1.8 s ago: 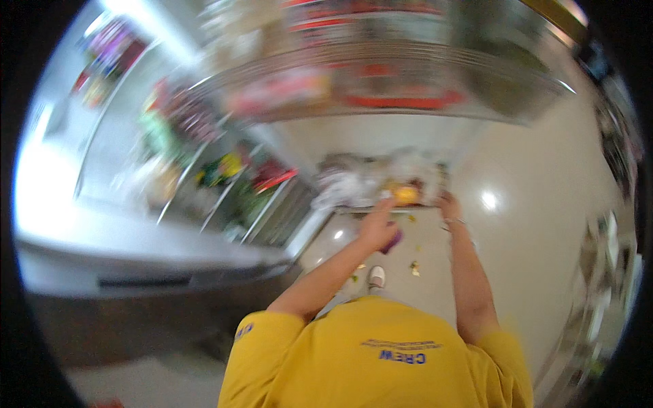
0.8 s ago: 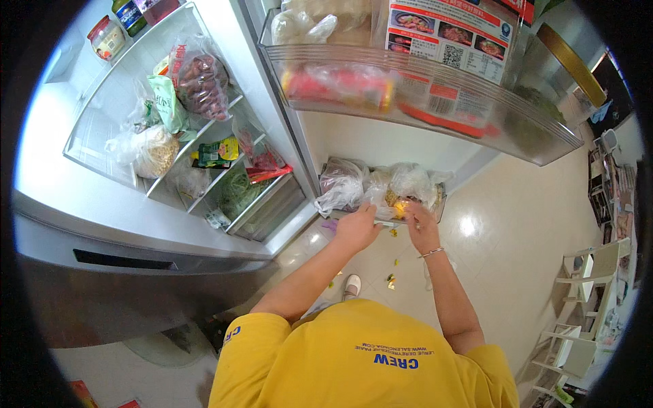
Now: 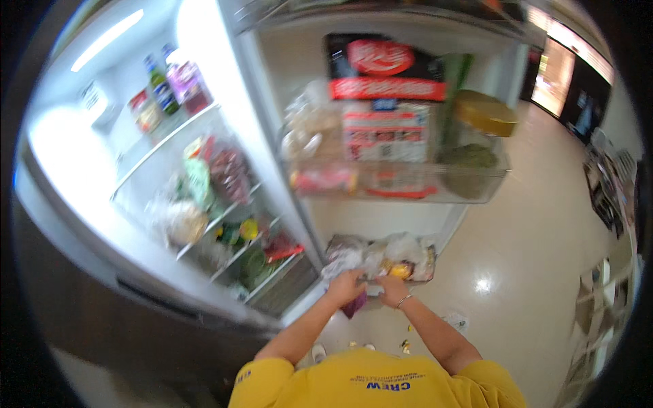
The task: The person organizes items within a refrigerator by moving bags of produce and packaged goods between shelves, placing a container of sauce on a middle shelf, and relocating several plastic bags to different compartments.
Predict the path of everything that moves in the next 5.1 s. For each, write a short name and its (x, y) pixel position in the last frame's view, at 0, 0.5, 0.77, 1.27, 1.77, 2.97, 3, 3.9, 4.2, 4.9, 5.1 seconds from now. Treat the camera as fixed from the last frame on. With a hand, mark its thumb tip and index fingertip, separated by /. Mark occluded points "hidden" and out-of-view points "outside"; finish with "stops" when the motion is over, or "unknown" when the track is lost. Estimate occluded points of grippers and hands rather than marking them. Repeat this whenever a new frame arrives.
purple cloth: (354, 304) (343, 295) (320, 290) (273, 237) (311, 297) (371, 274) (375, 275) (383, 283) (393, 282) (387, 282) (387, 282)
clear bag of dark red food: (276, 241) (276, 241) (276, 241) (270, 228) (341, 276) (449, 272) (448, 271) (395, 252) (404, 248) (401, 254) (401, 253)
left hand: (369, 285)/(365, 270) (346, 273)/(339, 263) (317, 268)/(313, 261) (269, 216)/(264, 217) (324, 272)/(328, 278) (386, 259)/(382, 247) (390, 260)/(386, 248) (391, 262)/(390, 254) (404, 253)/(396, 244) (394, 259)/(395, 246) (394, 263)/(391, 248)
right hand: (385, 292)/(381, 278) (373, 284)/(375, 272) (348, 290)/(350, 281) (354, 316)/(355, 310) (346, 288)/(354, 274) (460, 274)/(455, 275) (461, 272)/(455, 273) (403, 250)/(404, 249) (427, 270)/(436, 256) (412, 252)/(414, 249) (420, 251)/(423, 248)

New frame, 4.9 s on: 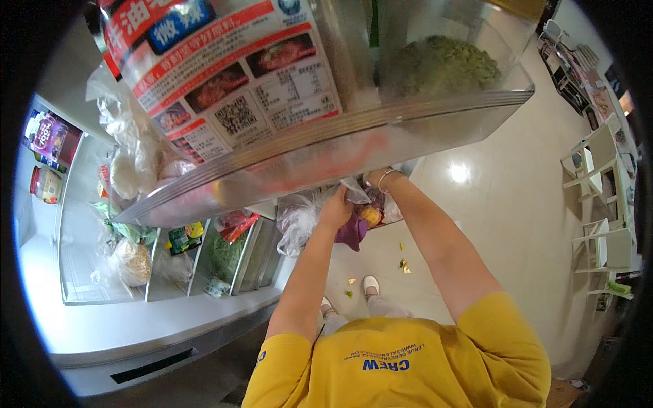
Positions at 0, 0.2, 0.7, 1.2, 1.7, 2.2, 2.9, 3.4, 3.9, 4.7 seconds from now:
purple cloth: (352, 232) (351, 233) (360, 233) (251, 279) (198, 276) (210, 282) (224, 290) (230, 290) (226, 295) (243, 310)
translucent plastic shopping bag of food: (175, 268) (175, 268) (175, 268) (175, 268) (175, 270) (185, 280) (193, 280) (197, 279) (198, 281) (205, 275)
left hand: (349, 203)/(345, 187) (350, 210)/(340, 193) (356, 210)/(341, 192) (228, 267)/(225, 262) (187, 266)/(164, 271) (192, 284)/(193, 287) (204, 287)/(200, 290) (212, 290)/(208, 292) (213, 296)/(206, 300) (222, 298)/(216, 290)
right hand: (367, 184)/(369, 178) (376, 184)/(378, 178) (381, 181)/(377, 172) (347, 226)/(341, 221) (312, 255)/(307, 253) (297, 265)/(294, 265) (202, 266)/(191, 251) (205, 239)/(193, 225) (187, 265)/(189, 256) (205, 265)/(205, 260)

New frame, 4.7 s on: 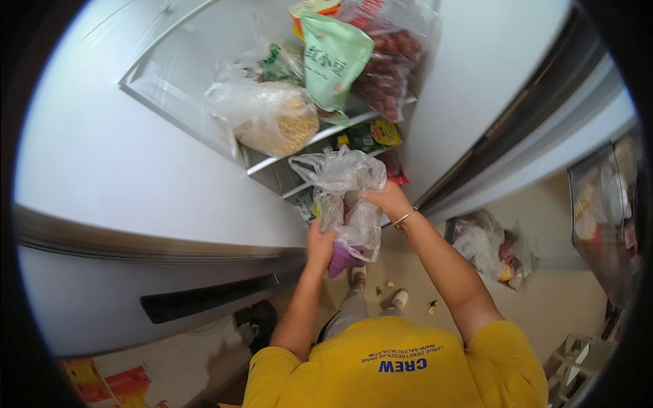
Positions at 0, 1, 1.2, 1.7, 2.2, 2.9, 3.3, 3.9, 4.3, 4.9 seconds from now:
purple cloth: (344, 259) (370, 322) (391, 321) (418, 340) (402, 343) (394, 323) (369, 301) (375, 328) (364, 273) (380, 312)
translucent plastic shopping bag of food: (345, 199) (408, 281) (421, 285) (448, 304) (458, 280) (447, 272) (436, 271) (430, 300) (432, 336) (430, 285)
left hand: (333, 231)/(329, 217) (383, 303)/(376, 269) (407, 299)/(406, 281) (440, 316)/(437, 300) (415, 319)/(416, 289) (406, 306)/(401, 280) (421, 309)/(413, 286) (413, 317)/(418, 301) (403, 308)/(406, 295) (396, 289)/(390, 282)
right hand: (362, 194)/(359, 186) (425, 287)/(418, 275) (409, 303)/(402, 290) (436, 324)/(435, 305) (450, 288)/(444, 269) (471, 256)/(457, 243) (441, 265)/(436, 254) (438, 311)/(428, 305) (428, 316)/(421, 308) (461, 293)/(419, 302)

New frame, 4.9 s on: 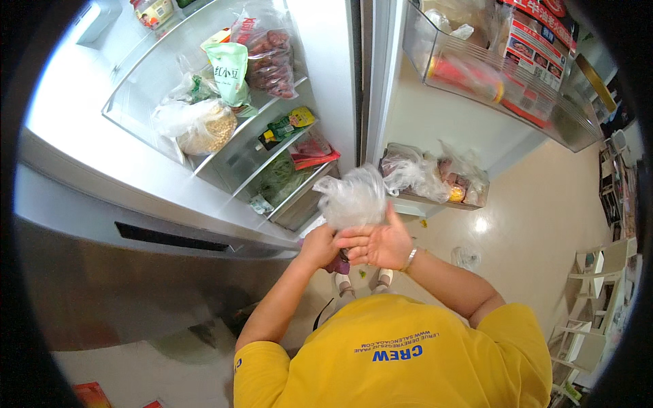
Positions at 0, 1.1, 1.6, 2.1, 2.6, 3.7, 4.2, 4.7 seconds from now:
purple cloth: (339, 263) (356, 257) (413, 234) (384, 239) (352, 205) (384, 218) (275, 123) (231, 109)
translucent plastic shopping bag of food: (352, 204) (366, 219) (417, 175) (398, 163) (399, 155) stops
left hand: (343, 235)/(338, 234) (354, 224)/(346, 231) (418, 204)/(412, 199) (388, 214)/(385, 201) (393, 201)/(394, 187) (394, 204)/(394, 192) (273, 102)/(257, 98) (207, 72)/(210, 84)
right hand: (390, 205)/(350, 224) (368, 228)/(357, 224) (429, 174)/(443, 170) (401, 161)/(407, 151) (416, 178)/(418, 163) (409, 213)/(412, 187) (436, 192)/(444, 176) (411, 205)/(411, 193)

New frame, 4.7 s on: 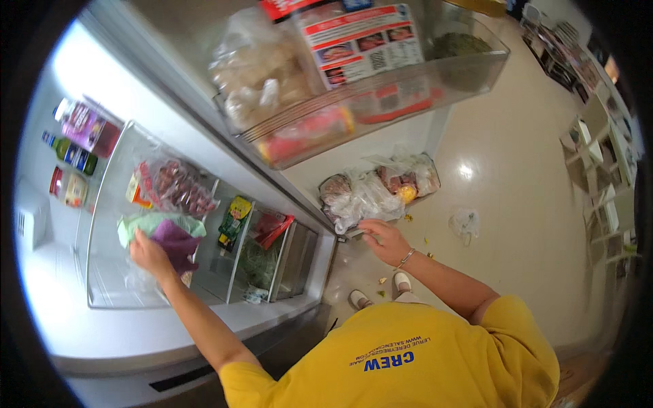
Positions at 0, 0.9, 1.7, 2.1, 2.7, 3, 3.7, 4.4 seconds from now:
purple cloth: (177, 245) (415, 228) (389, 253) (386, 230) (373, 227) (370, 223) (349, 248) (218, 282)
light green bean pouch: (158, 226) (379, 183) (381, 163) (378, 167) (371, 164) stops
left hand: (140, 227)/(149, 233) (391, 200)/(392, 201) (380, 233)/(371, 221) (384, 215)/(377, 192) (366, 202)/(356, 193) (335, 202)/(339, 200) (330, 255)/(337, 250) (223, 280)/(210, 288)
right hand: (368, 238)/(362, 227) (398, 215)/(403, 184) (395, 158)/(393, 160) (389, 158)/(386, 162) (399, 163)/(398, 155) (390, 194)/(383, 191) (352, 252)/(346, 240) (334, 271)/(328, 262)

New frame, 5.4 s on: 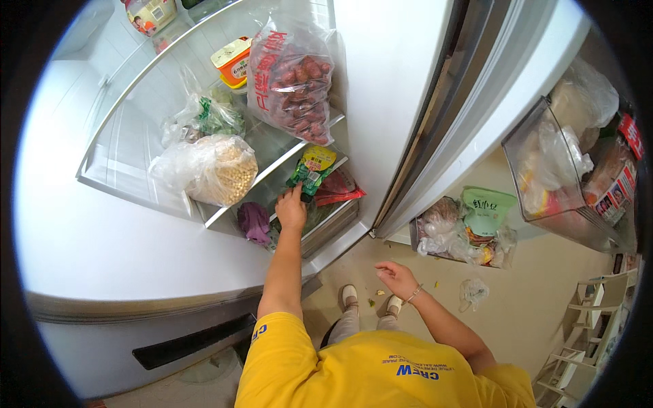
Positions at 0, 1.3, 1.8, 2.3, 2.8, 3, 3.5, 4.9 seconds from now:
bunch of spouted sauce pouches: (310, 170) (428, 261) (462, 285) (513, 299) (603, 252) (635, 174) (560, 105) (606, 145)
left hand: (299, 204)/(300, 183) (395, 252)/(404, 243) (454, 279)/(459, 265) (520, 296)/(524, 288) (601, 222)/(599, 188) (579, 204)/(558, 174) (565, 187)/(564, 162) (363, 220)/(360, 215)
right hand: (379, 274)/(378, 266) (456, 257)/(452, 244) (478, 288)/(472, 273) (512, 346)/(523, 307) unknown

